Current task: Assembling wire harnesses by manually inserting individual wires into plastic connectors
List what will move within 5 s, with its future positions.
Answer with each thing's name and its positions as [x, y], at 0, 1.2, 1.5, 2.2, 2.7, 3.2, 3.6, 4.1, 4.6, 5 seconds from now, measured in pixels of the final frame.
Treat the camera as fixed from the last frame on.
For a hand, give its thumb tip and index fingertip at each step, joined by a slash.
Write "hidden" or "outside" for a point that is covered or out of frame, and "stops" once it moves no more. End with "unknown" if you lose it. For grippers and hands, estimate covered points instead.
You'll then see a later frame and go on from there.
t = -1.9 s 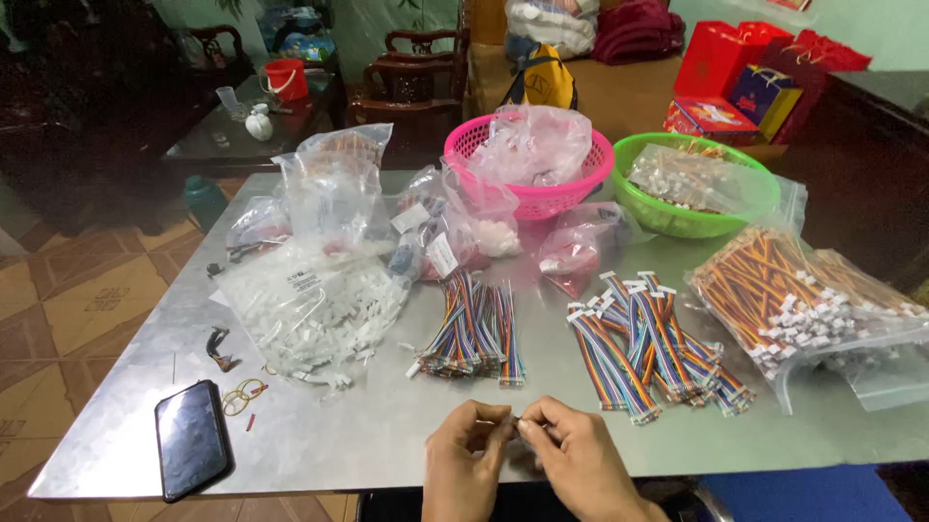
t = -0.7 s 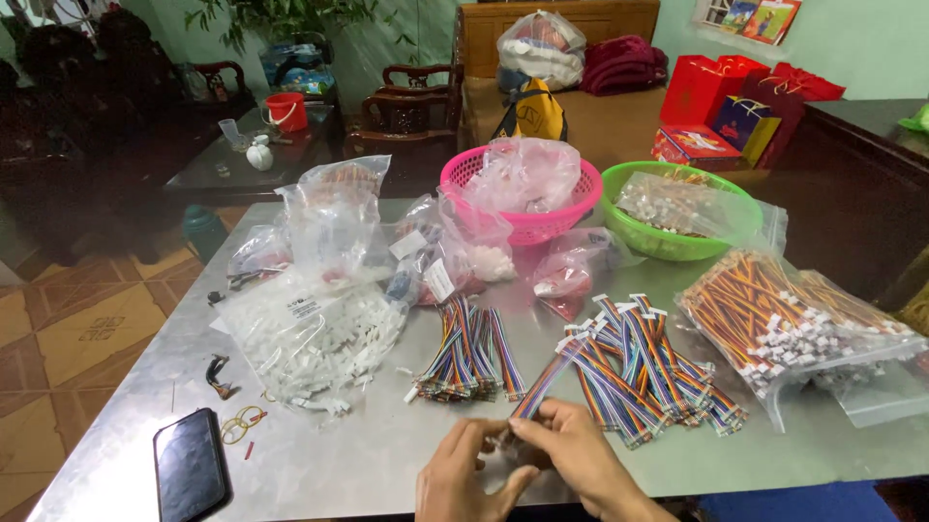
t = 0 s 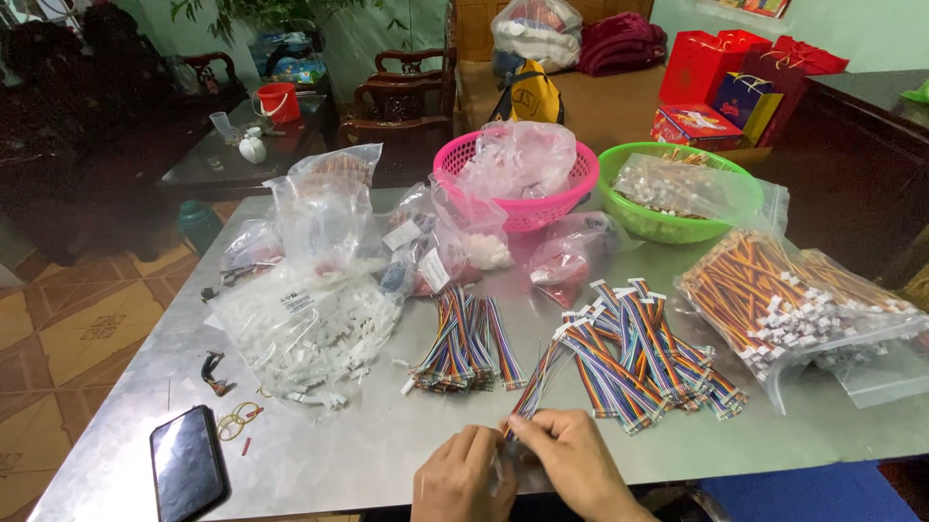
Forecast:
multicolored ribbon wire: [528, 394] [506, 407] [515, 419] [537, 422] [563, 440] [567, 451] [538, 491] [535, 500] [535, 475] [531, 432]
small white plastic connector: [408, 386] [408, 386] [408, 386] [408, 386] [408, 386] [408, 386] [408, 386] [408, 386] [408, 386] [434, 396]
left hand: [499, 454]/[496, 449] [510, 441]/[502, 454] [512, 443]/[507, 454] [526, 468]/[517, 478] [549, 491]/[539, 498] [555, 503]/[538, 501] [514, 446]/[509, 452] [514, 445]/[501, 452] [499, 426]/[493, 439] [413, 386]/[405, 387]
right hand: [509, 420]/[511, 450] [507, 437]/[507, 447] [527, 435]/[525, 444] [516, 451]/[510, 448] [546, 407]/[548, 413] [546, 410]/[563, 421] [514, 461]/[526, 473] [507, 469]/[527, 481] [502, 444]/[501, 450] [509, 437]/[513, 449]

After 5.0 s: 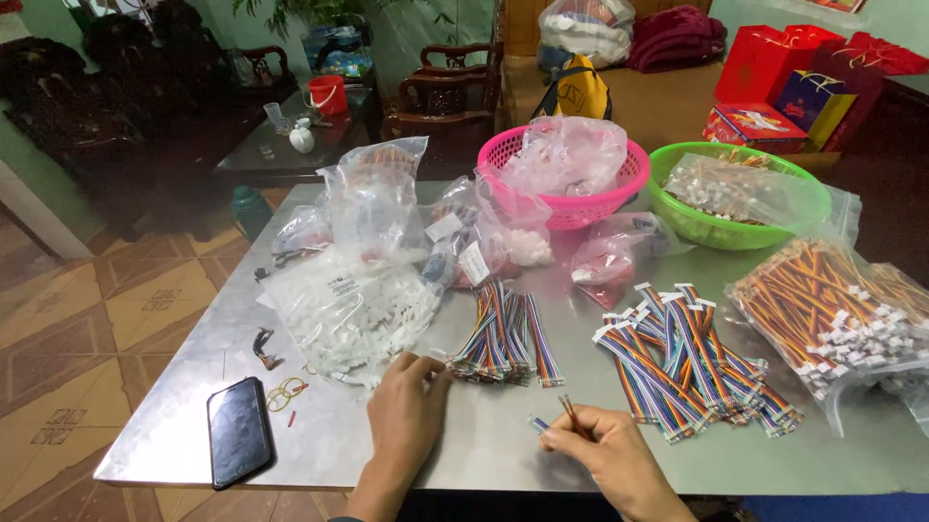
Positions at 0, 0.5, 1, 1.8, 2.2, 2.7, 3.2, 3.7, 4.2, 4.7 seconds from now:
small white plastic connector: [471, 386] [509, 403] [523, 412] [528, 416] [525, 418] [523, 416] hidden hidden hidden hidden
left hand: [449, 374]/[442, 374] [515, 414]/[511, 407] [521, 409]/[528, 404] [527, 415]/[533, 410] [525, 417]/[529, 409] [522, 416]/[526, 408] [515, 419]/[520, 410] [536, 423]/[533, 422] stops
right hand: [544, 432]/[547, 445] [548, 431]/[559, 448] [543, 434]/[547, 450] [547, 433]/[573, 451] [544, 433]/[571, 450] [545, 431]/[544, 438] [539, 434]/[555, 450] [536, 433]/[553, 452] [540, 429]/[565, 456] [541, 427]/[542, 440]

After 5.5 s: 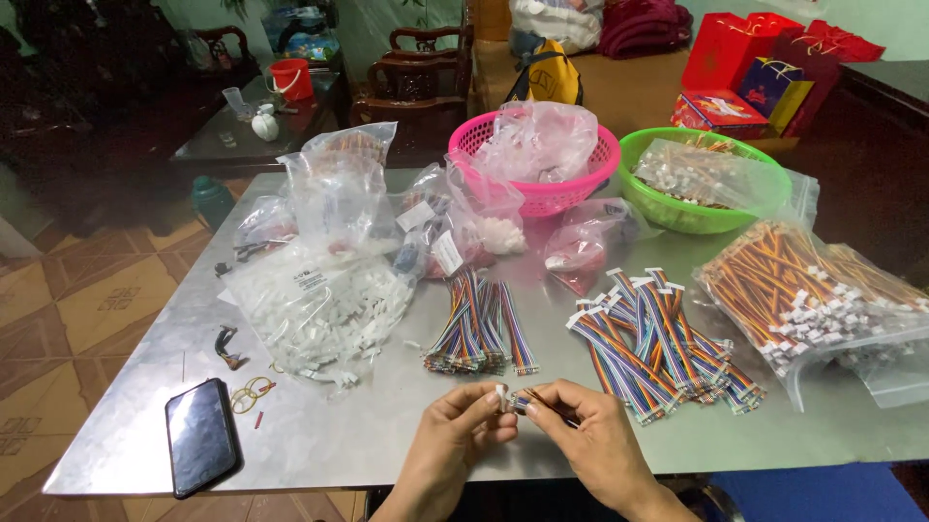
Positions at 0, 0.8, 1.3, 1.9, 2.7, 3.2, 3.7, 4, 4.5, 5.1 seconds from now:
multicolored ribbon wire: [552, 410] [553, 422] [555, 424] [551, 420] [552, 419] [533, 401] [528, 416] [537, 471] [562, 440] [552, 421]
small white plastic connector: [501, 396] [507, 400] [506, 400] [507, 403] [514, 404] [482, 405] stops
left hand: [499, 397]/[505, 390] [502, 399]/[509, 390] [502, 400]/[509, 390] [504, 400]/[509, 392] [512, 412]/[514, 394] [478, 412]/[492, 399] [509, 407]/[508, 411] [512, 408]/[510, 417] [554, 480]/[559, 478] [536, 458]/[545, 457]
right hand: [526, 407]/[519, 413] [521, 415]/[515, 422] [522, 414]/[520, 420] [522, 415]/[527, 431] [528, 416]/[538, 438] [520, 407]/[515, 418] [509, 423]/[511, 431] [507, 432]/[514, 442] [551, 396]/[542, 397] [526, 439]/[525, 431]

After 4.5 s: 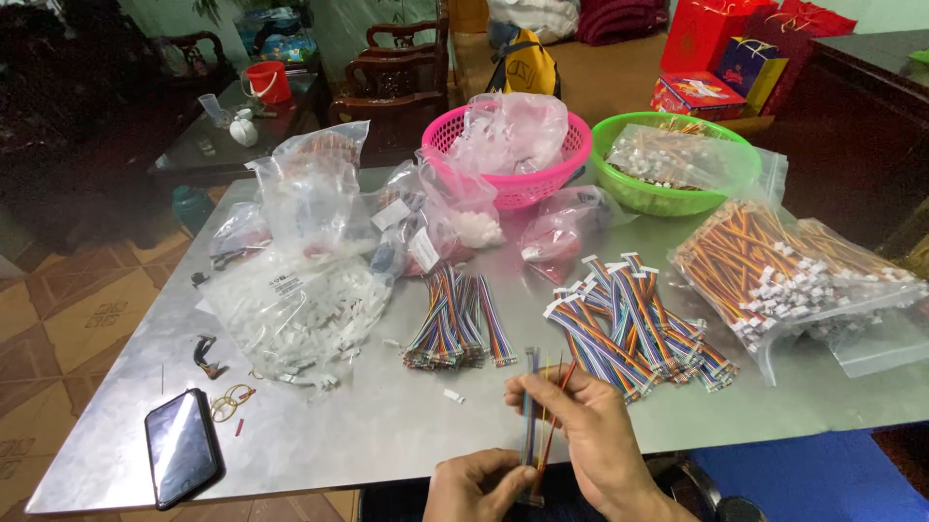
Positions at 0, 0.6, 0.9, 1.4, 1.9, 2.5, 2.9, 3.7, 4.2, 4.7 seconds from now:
multicolored ribbon wire: [537, 428] [528, 410] [524, 411] [553, 433] [523, 474] [531, 481] [512, 431] [530, 397] [524, 411] [526, 416]
small white plastic connector: [453, 396] [453, 396] [453, 396] [453, 396] [453, 396] [453, 396] [453, 396] [470, 396] [481, 396] [486, 400]
left hand: [532, 468]/[537, 466] [513, 447]/[523, 446] [516, 450]/[523, 456] [543, 482]/[542, 494] [497, 427]/[492, 428] [498, 432]/[493, 439] [488, 420]/[483, 436] [454, 399]/[449, 395] [478, 393]/[486, 382] [482, 395]/[490, 386]
right hand: [523, 385]/[515, 387] [502, 430]/[502, 421] [502, 427]/[509, 434] [531, 392]/[534, 402] [486, 449]/[496, 461] [499, 456]/[525, 463] [492, 435]/[493, 451] [514, 404]/[532, 424] [500, 410]/[495, 419] [496, 414]/[494, 425]

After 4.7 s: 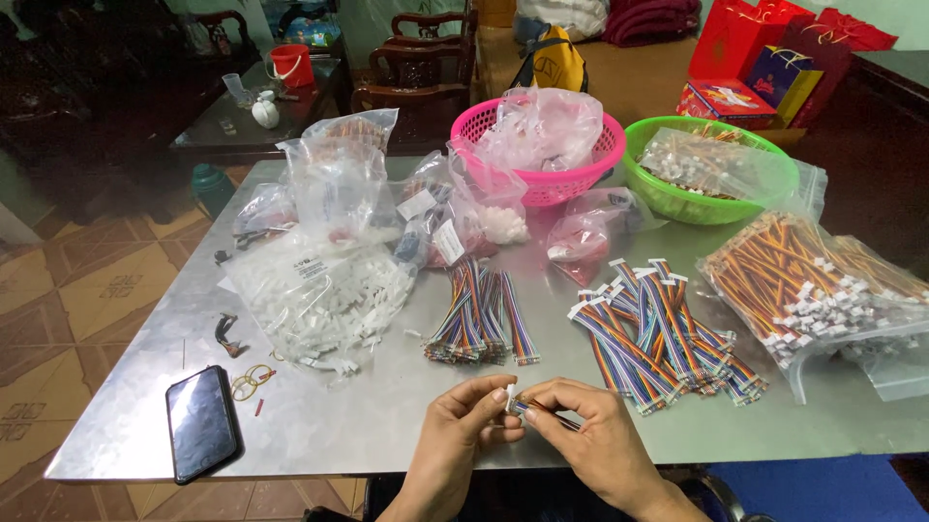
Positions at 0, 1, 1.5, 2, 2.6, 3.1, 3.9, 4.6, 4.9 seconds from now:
multicolored ribbon wire: [553, 416] [551, 416] [548, 414] [545, 417] [544, 427] [542, 413] [553, 453] [533, 418] [563, 431]
small white plastic connector: [511, 397] [514, 404] [518, 407] [513, 405] [513, 408] [510, 402] [518, 402] [520, 399] [559, 352]
left hand: [507, 392]/[514, 383] [509, 411]/[517, 393] [512, 415]/[523, 400] [510, 410]/[517, 395] [509, 414]/[518, 398] [502, 402]/[513, 388] [509, 400]/[506, 420] [510, 396]/[504, 420] [561, 464]/[549, 453]
right hand: [523, 412]/[520, 423] [528, 413]/[526, 425] [526, 415]/[523, 431] [523, 420]/[532, 435] [522, 415]/[524, 426] [519, 416]/[523, 432] [520, 414]/[519, 423] [512, 420]/[516, 435] [550, 377]/[547, 384]

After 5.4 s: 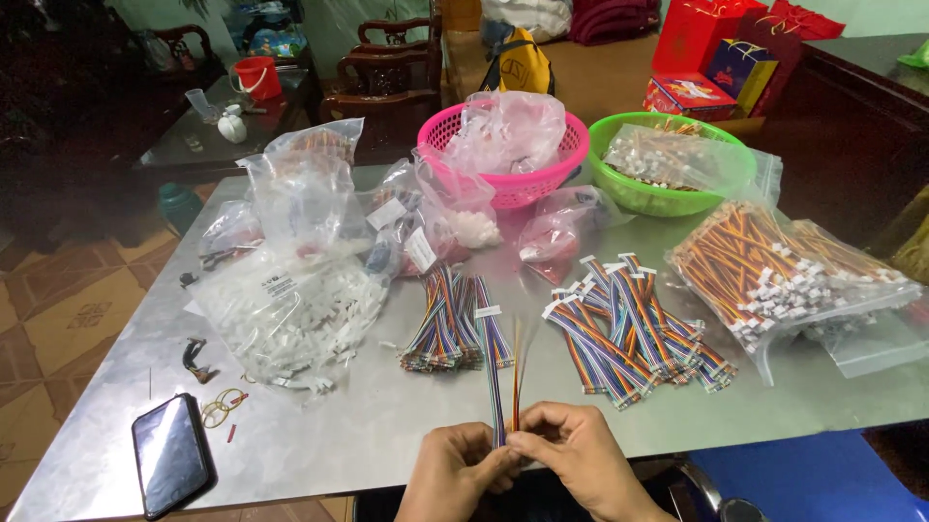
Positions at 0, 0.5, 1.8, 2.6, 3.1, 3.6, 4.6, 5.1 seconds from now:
multicolored ribbon wire: [505, 399] [544, 433] [537, 485] [550, 473] [542, 470] [549, 472] [531, 455] [527, 435]
small white plastic connector: [488, 312] [537, 355] [495, 425] [493, 413] [492, 415] [503, 414] [498, 409] [498, 408]
left hand: [520, 449]/[506, 466] [560, 509]/[545, 515] [496, 417]/[483, 428] [492, 417]/[492, 412] [487, 411]/[494, 404] [502, 422]/[502, 408] stops
right hand: [508, 437]/[510, 441] [543, 391]/[540, 392] [502, 439]/[522, 451] [516, 413]/[515, 425] [508, 419]/[509, 432] [517, 417]/[523, 433] [513, 416]/[508, 424] [509, 416]/[507, 426]

